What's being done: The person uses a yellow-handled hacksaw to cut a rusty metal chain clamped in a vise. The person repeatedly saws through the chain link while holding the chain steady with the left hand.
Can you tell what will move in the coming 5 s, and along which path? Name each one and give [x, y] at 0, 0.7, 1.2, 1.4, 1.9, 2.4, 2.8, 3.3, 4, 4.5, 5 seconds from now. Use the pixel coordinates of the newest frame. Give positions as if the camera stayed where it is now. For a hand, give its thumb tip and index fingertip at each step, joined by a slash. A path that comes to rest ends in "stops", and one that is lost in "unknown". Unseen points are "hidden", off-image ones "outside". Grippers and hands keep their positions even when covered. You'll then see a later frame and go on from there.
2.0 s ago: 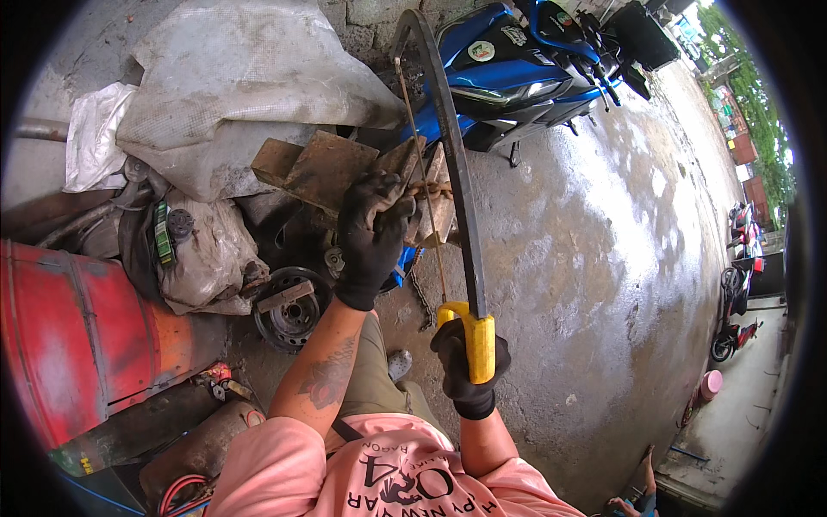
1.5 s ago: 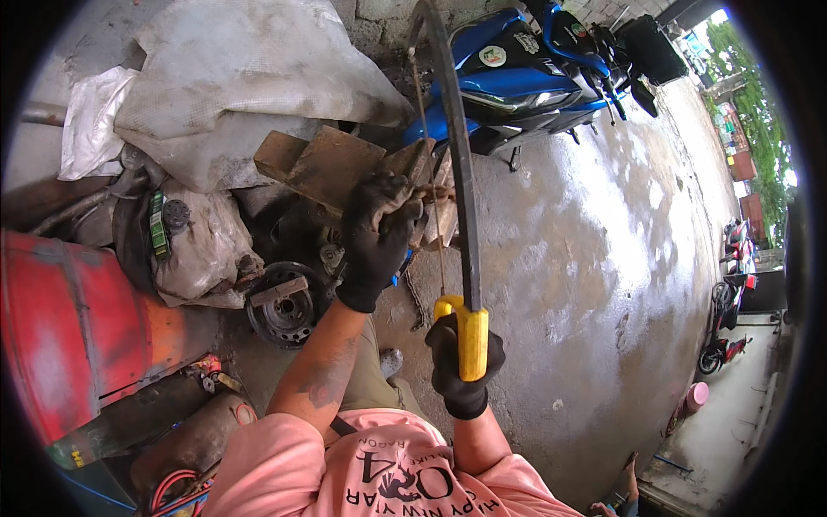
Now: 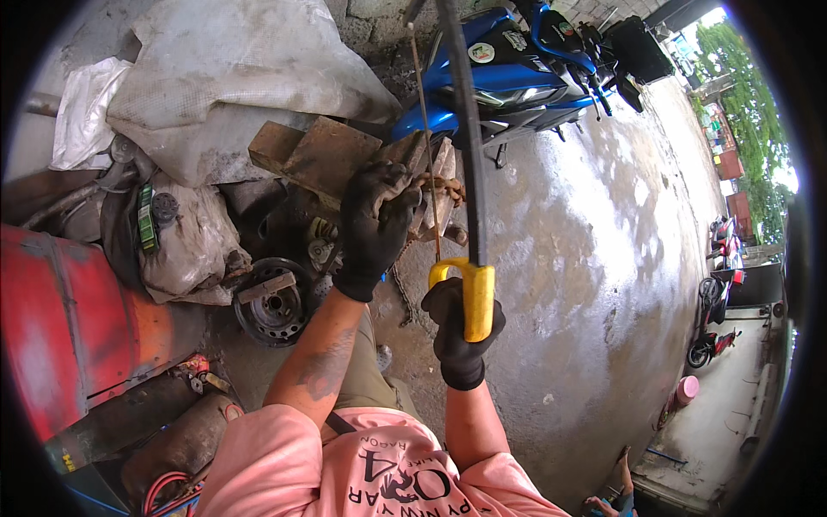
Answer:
yellow-handled hacksaw: [473, 168] [452, 179] [368, 173] [369, 164] [369, 273] [432, 290] [466, 206] [485, 159] [495, 245] [499, 252] [499, 244]
left hand: [412, 193]/[402, 181] [398, 144]/[404, 137] [374, 142]/[378, 130] [366, 137]/[368, 127] [373, 137]/[376, 126] [376, 140]/[380, 133] [384, 137]/[388, 122] stops
right hand: [438, 297]/[437, 298] [444, 342]/[432, 328] [384, 343]/[406, 303] [382, 340]/[405, 303] [405, 427]/[420, 409] [453, 435]/[449, 420] [471, 338]/[451, 347] [495, 275]/[464, 291] [497, 395]/[471, 364] [506, 399]/[475, 366] [503, 392]/[476, 368]

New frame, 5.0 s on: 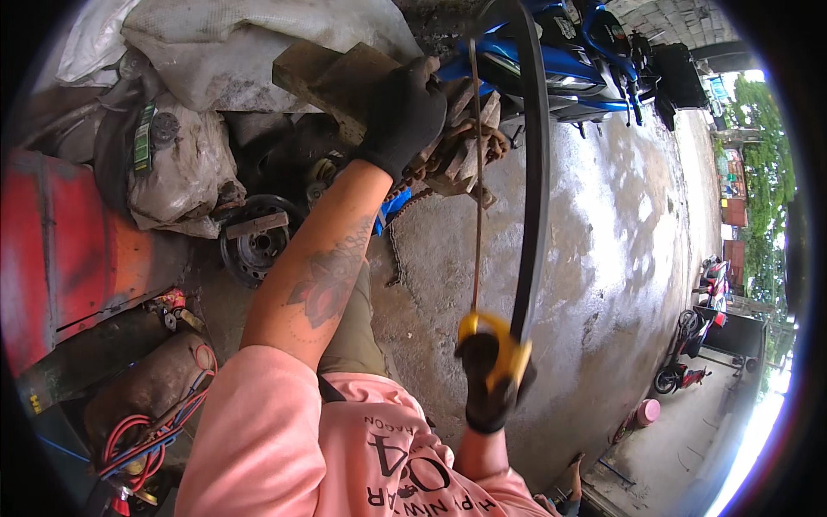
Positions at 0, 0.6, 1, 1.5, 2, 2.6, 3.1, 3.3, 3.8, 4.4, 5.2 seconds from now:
yellow-handled hacksaw: [536, 213] [537, 224] [527, 161] [532, 155] [533, 138] [543, 151] [554, 150] [540, 154] [528, 171] [485, 173] [589, 198]
left hand: [432, 84]/[434, 67] [439, 86]/[439, 72] [436, 82]/[435, 65] [423, 85]/[428, 68] [429, 80]/[429, 70] [440, 81]/[432, 70] [441, 82]/[437, 71] [434, 79]/[433, 70] [429, 77]/[435, 69] [435, 69]/[435, 69] [432, 64]/[430, 68]
right hand: [517, 373]/[484, 341] [510, 397]/[492, 342] [518, 314]/[484, 293] [515, 284]/[476, 279] [531, 262]/[484, 263] [537, 268]/[485, 263] [524, 293]/[478, 257] [534, 299]/[475, 269] [514, 330]/[468, 308] [469, 343]/[457, 318] [541, 324]/[502, 292]

